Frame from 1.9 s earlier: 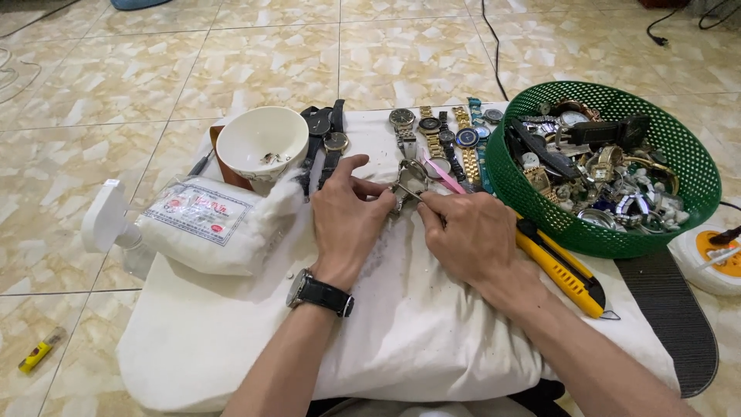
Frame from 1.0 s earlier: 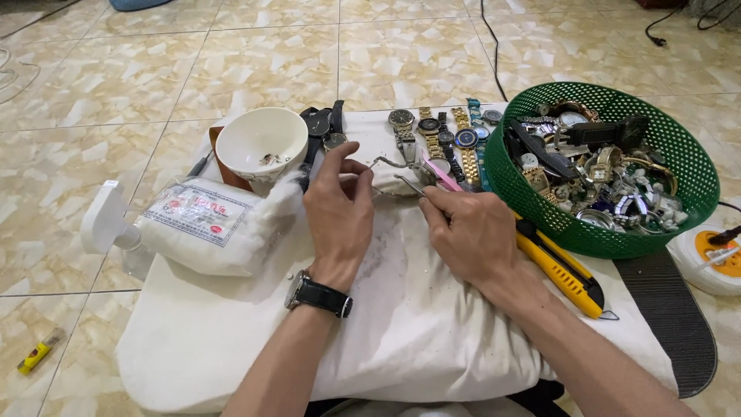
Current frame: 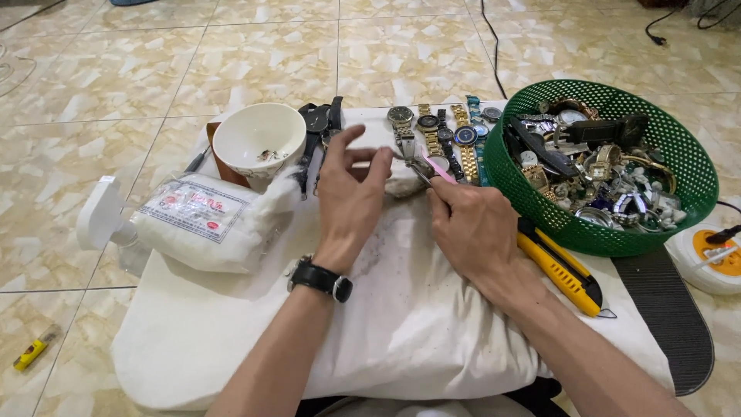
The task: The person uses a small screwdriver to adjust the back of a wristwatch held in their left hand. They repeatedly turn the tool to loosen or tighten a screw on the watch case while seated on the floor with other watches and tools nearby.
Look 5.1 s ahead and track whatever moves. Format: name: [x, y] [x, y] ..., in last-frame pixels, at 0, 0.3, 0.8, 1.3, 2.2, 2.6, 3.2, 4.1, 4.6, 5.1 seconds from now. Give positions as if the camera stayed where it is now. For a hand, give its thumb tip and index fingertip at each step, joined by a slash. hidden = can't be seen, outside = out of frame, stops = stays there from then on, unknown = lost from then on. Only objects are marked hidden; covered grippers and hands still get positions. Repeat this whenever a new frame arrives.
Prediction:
small metal screwdriver: [424, 178] [430, 178] [422, 200] [428, 192] [413, 199] [420, 198] [418, 198] stops
left hand: [388, 151]/[362, 127] [404, 173]/[388, 117] [386, 189]/[373, 143] [390, 197]/[374, 150] [392, 201]/[381, 147] [394, 199]/[372, 136] [396, 199]/[375, 147] [393, 200]/[367, 146] [395, 201]/[364, 142] [390, 201]/[360, 146]
right hand: [435, 188]/[429, 179] [438, 186]/[432, 177] [431, 208]/[430, 215] [441, 200]/[435, 204] [422, 205]/[426, 235] stops

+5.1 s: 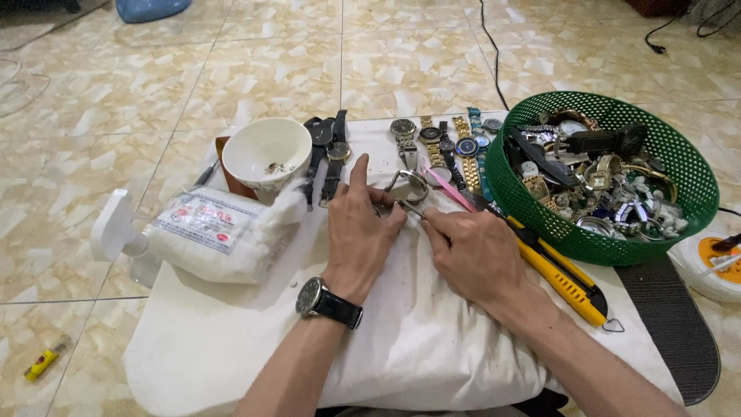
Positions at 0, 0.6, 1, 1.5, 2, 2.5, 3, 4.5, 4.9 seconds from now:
left hand: [393, 210]/[363, 156] [395, 210]/[369, 157] [394, 211]/[371, 159] [394, 210]/[371, 159] [399, 210]/[375, 163] [398, 211]/[374, 166] [401, 214]/[389, 179] [403, 214]/[388, 169] [402, 211]/[385, 173]
right hand: [425, 215]/[433, 244] [429, 216]/[432, 240] [429, 216]/[437, 242] [427, 218]/[433, 241] [433, 216]/[436, 236] [431, 216]/[437, 237] [442, 215]/[439, 229] [436, 223]/[437, 236] [437, 222]/[443, 245]

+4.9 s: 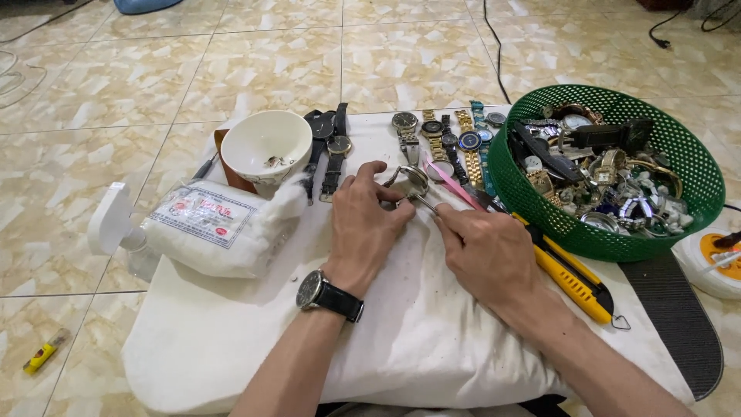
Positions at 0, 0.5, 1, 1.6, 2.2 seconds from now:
right hand: [438, 216]/[445, 239] [433, 220]/[439, 240] [437, 216]/[446, 237] [432, 217]/[435, 234] [440, 219]/[437, 219]

